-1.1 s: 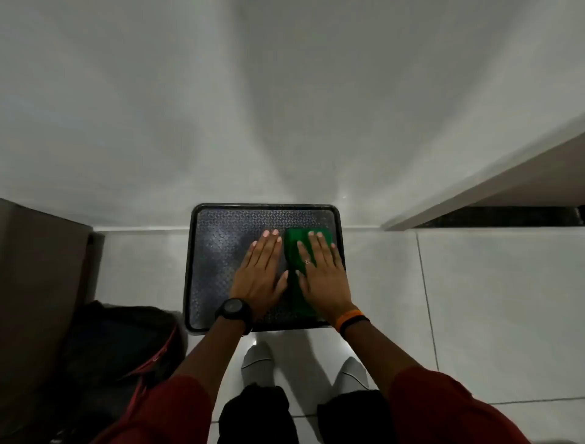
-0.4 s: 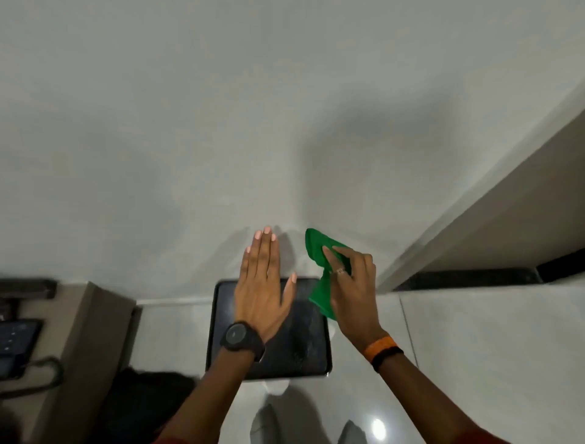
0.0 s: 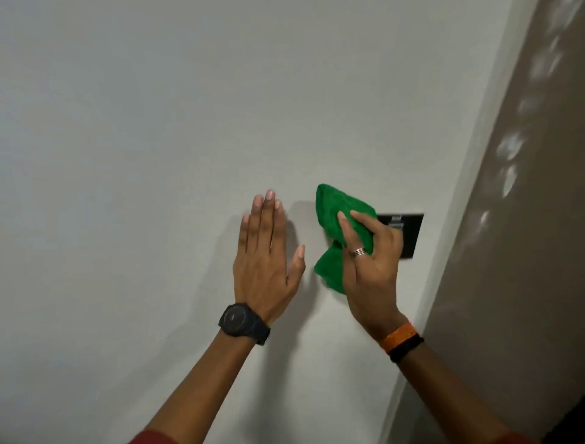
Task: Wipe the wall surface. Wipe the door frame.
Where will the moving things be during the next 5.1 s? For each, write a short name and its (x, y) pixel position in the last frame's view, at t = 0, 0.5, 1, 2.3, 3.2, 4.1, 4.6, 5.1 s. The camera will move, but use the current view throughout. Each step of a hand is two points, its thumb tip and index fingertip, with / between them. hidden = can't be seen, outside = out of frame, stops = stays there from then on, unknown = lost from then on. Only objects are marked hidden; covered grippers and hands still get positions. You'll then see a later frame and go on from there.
green rag: (344, 236) outside outside (553, 92) (514, 193) (492, 237) (512, 191) (491, 269)
left hand: (298, 239)/(272, 200) outside outside (478, 79)/(476, 12) (448, 164)/(448, 114) (446, 189)/(445, 142) (446, 188)/(450, 143) (446, 198)/(454, 153)
right hand: (350, 239)/(347, 212) outside outside (514, 82)/(559, 24) (482, 186)/(511, 151) (462, 231)/(481, 207) (486, 189)/(505, 158) (457, 266)/(486, 242)

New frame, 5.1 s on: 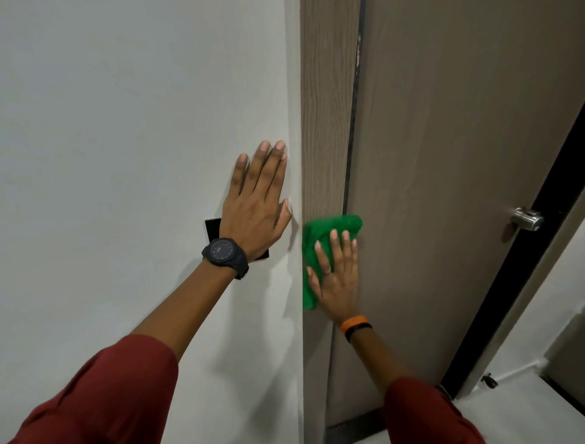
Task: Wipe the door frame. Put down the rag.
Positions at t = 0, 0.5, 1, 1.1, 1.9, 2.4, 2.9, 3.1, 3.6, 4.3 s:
green rag: (330, 260) (332, 194) (332, 145) (329, 170) (325, 155) outside outside (98, 54) (140, 377) outside
left hand: (284, 194)/(278, 148) (285, 176)/(279, 129) (278, 157)/(270, 105) (277, 159)/(267, 106) (265, 166)/(253, 113) (246, 46)/outside (105, 28)/outside (62, 107)/(7, 22) (99, 414)/(86, 374) outside
right hand: (309, 260)/(322, 235) (312, 199)/(326, 167) (310, 146)/(325, 111) (309, 172)/(325, 139) (300, 158)/(316, 121) outside outside (114, 70)/(71, 7) (123, 365)/(137, 355) outside

